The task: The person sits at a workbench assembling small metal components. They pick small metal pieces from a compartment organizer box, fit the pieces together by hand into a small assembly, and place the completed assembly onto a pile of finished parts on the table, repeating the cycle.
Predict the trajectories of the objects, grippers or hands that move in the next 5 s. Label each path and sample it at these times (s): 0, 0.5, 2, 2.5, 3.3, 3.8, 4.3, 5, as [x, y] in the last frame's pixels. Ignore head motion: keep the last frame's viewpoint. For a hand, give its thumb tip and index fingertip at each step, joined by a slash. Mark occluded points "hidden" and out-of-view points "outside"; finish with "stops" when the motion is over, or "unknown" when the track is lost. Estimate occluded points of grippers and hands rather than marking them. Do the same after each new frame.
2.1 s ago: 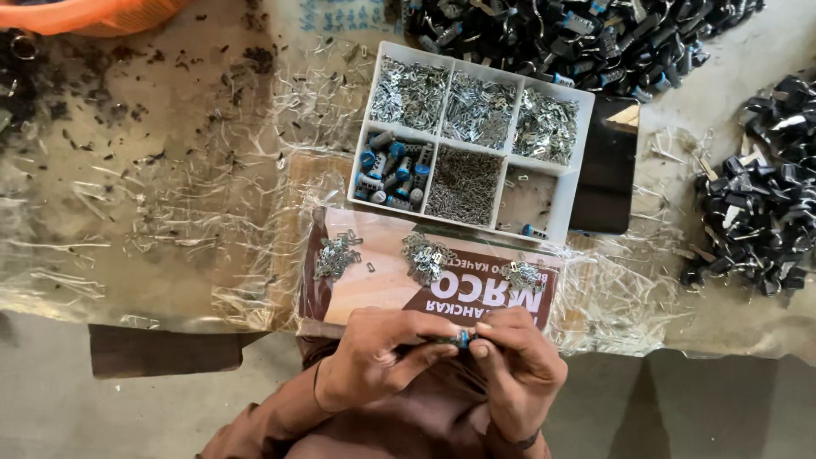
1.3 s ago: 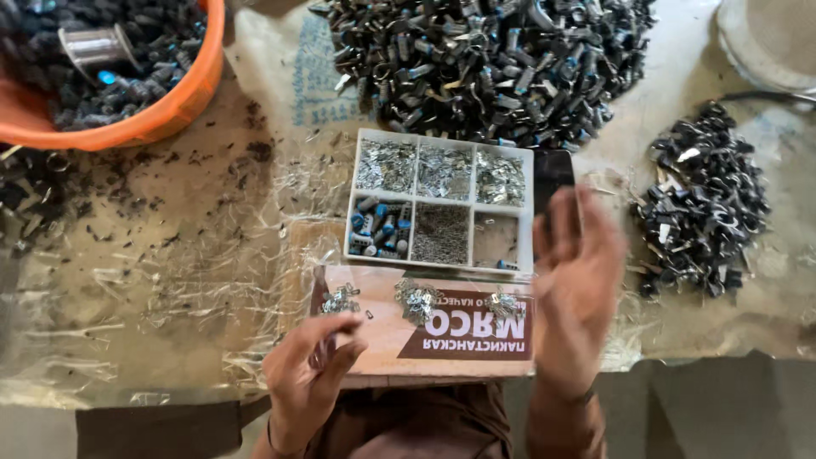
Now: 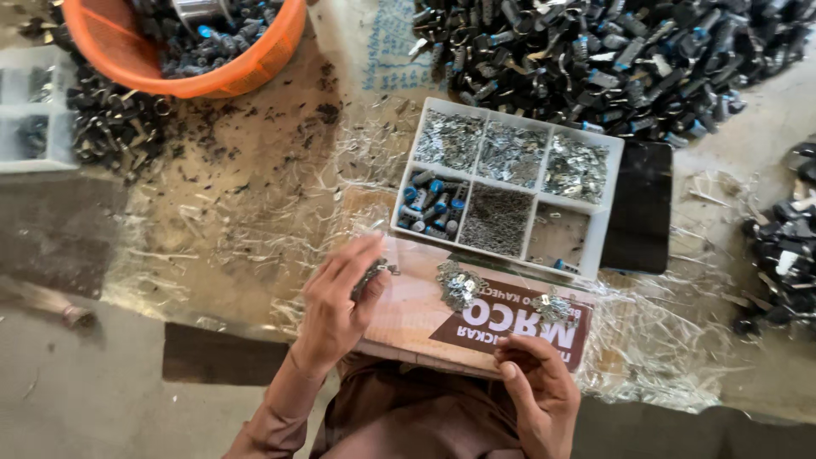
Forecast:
grey lock cylinder with blue cap: hidden hidden hidden [505, 319] [482, 226] [491, 235] [494, 238] [495, 242]
left hand: [388, 275]/[379, 241] [340, 296]/[325, 226] [418, 177]/[419, 169] [492, 330]/[512, 302] [484, 245]/[482, 196] [495, 249]/[482, 212] [495, 252]/[490, 217] [495, 258]/[493, 220]
right hand: [506, 364]/[511, 340] [517, 362]/[525, 335] [509, 350]/[515, 326] [511, 332]/[525, 328] [505, 207]/[515, 200] [511, 235]/[508, 236] [511, 242]/[509, 237] [506, 255]/[513, 247]

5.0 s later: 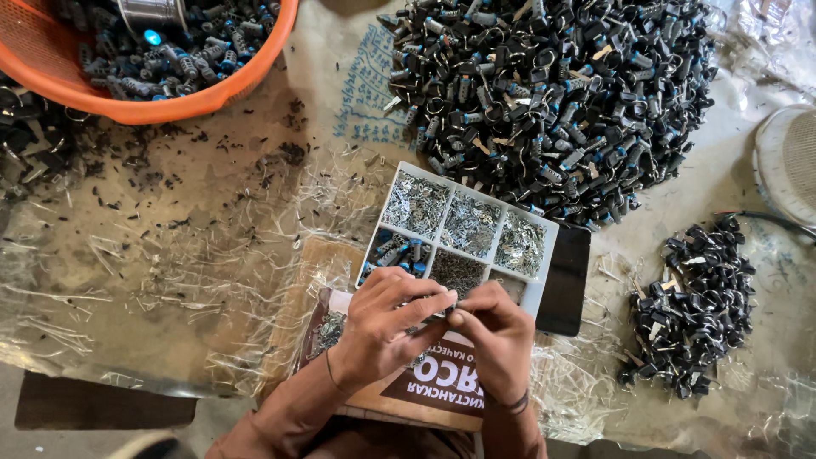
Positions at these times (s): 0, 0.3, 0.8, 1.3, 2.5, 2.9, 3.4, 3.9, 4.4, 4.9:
right hand: [451, 311]/[458, 305] [453, 278]/[452, 263] [467, 293]/[463, 288] [460, 310]/[459, 302] [459, 310]/[461, 306] [455, 307]/[459, 302] [454, 312]/[460, 310] [458, 273]/[465, 266] [467, 300]/[468, 302] [467, 274]/[476, 260]

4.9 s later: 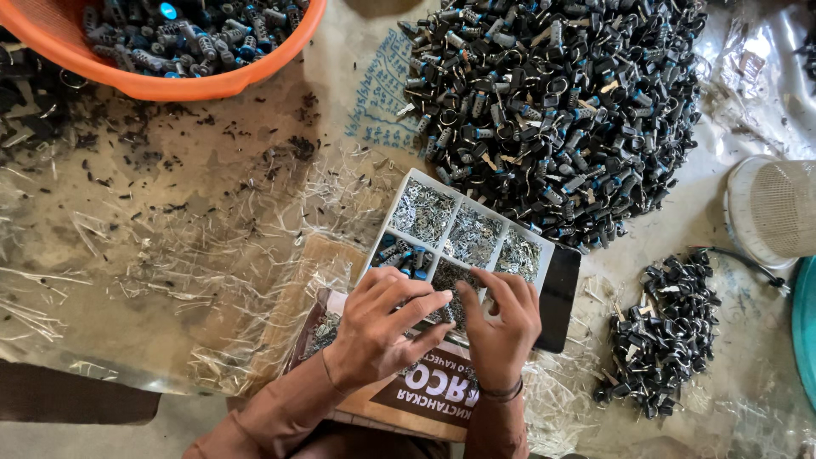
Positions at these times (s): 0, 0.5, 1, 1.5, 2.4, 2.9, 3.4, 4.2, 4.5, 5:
grey lock cylinder with blue cap: [446, 312] [445, 308] [446, 309] [449, 312] [449, 315] [448, 316] [447, 314] [449, 314] [447, 316] [440, 332]
left hand: [451, 328]/[447, 293] [444, 325]/[448, 289] [445, 320]/[449, 287] [442, 325]/[452, 293] [444, 330]/[453, 297] [449, 329]/[449, 295] [447, 329]/[450, 293] [449, 330]/[452, 293] [449, 335]/[449, 295] [448, 349]/[439, 314]
right hand: [462, 286]/[471, 273] [471, 293]/[480, 288] [455, 309]/[457, 302] [455, 311]/[456, 306] [457, 321]/[459, 316] [456, 292]/[458, 278] [460, 322]/[463, 312] [466, 322]/[464, 316] [477, 308]/[477, 311] [446, 349]/[446, 326]

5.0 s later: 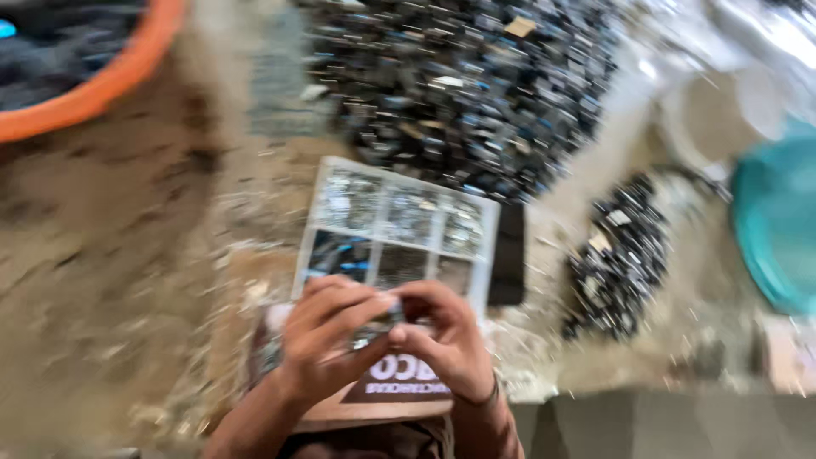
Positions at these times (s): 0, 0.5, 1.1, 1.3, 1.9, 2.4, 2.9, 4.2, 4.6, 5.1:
grey lock cylinder with blue cap: [393, 315] [365, 325] [352, 306] [355, 306] [356, 299] [423, 427] outside [361, 423] [389, 431] [409, 445]
black-headed key with ring: hidden hidden [575, 330] [573, 325] [508, 363] [498, 356] stops
left hand: [402, 330]/[384, 299] [372, 344]/[356, 304] [358, 323]/[343, 289] [364, 319]/[348, 286] [366, 311]/[351, 283] [424, 439]/[418, 409] outside/[444, 444] [368, 435]/[358, 406] [388, 446]/[389, 413] outside/[406, 429]
right hand: [404, 329]/[402, 305] [572, 341]/[582, 329] [588, 325]/[596, 317] [576, 324]/[583, 313] [511, 372]/[520, 363] [499, 379]/[511, 374] [427, 451]/[433, 425] [373, 419]/[400, 365] [401, 433]/[411, 427] [421, 437]/[439, 433]

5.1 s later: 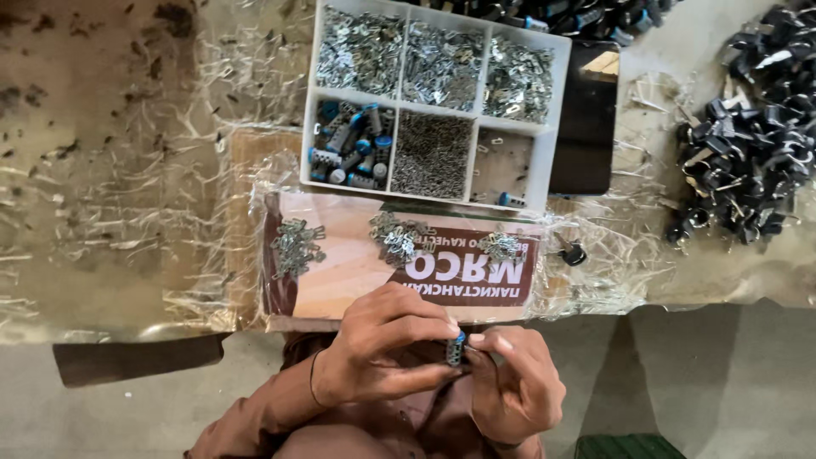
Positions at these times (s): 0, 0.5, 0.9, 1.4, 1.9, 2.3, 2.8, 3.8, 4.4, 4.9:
grey lock cylinder with blue cap: [455, 348] [452, 345] [445, 347] [460, 351] [460, 350] [460, 348] [424, 330] [458, 354] stops
left hand: [448, 370]/[451, 330] [446, 364]/[456, 330] [436, 366]/[444, 328] [449, 371]/[462, 332] [446, 370]/[460, 332] [447, 368]/[460, 330] [419, 354]/[420, 309] [446, 374]/[454, 335] stops
right hand: [472, 341]/[493, 337] [467, 344]/[471, 336] [470, 316]/[504, 283] [496, 347]/[503, 335] [472, 348]/[489, 348] [474, 344]/[475, 346] [423, 287]/[448, 254] [460, 366]/[465, 358] [466, 352]/[477, 350] [477, 320]/[488, 309]

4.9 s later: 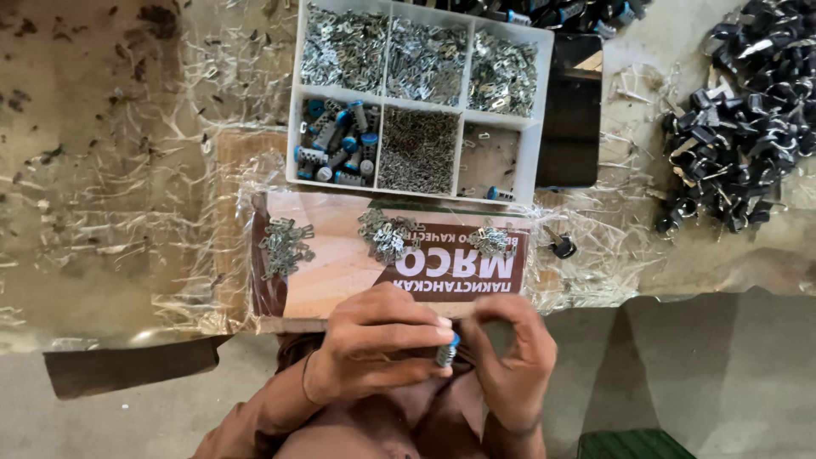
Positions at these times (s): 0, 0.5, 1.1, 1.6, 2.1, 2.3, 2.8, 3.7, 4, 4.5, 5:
left hand: [440, 369]/[445, 333] [438, 362]/[442, 322] [437, 364]/[443, 320] [441, 368]/[451, 327] [443, 366]/[453, 329] [443, 361]/[456, 330] [430, 357]/[437, 313] [437, 363]/[448, 321] [437, 368]/[448, 324] [437, 364]/[452, 324] [441, 371]/[451, 331]
right hand: [470, 316]/[481, 305] [467, 300]/[487, 282] [465, 332]/[473, 318] [475, 349]/[485, 354] [468, 346]/[489, 362] [471, 354]/[485, 342] [450, 313]/[486, 277] [465, 342]/[481, 341] [454, 348]/[472, 346] [460, 347]/[465, 346] [462, 357]/[467, 333]

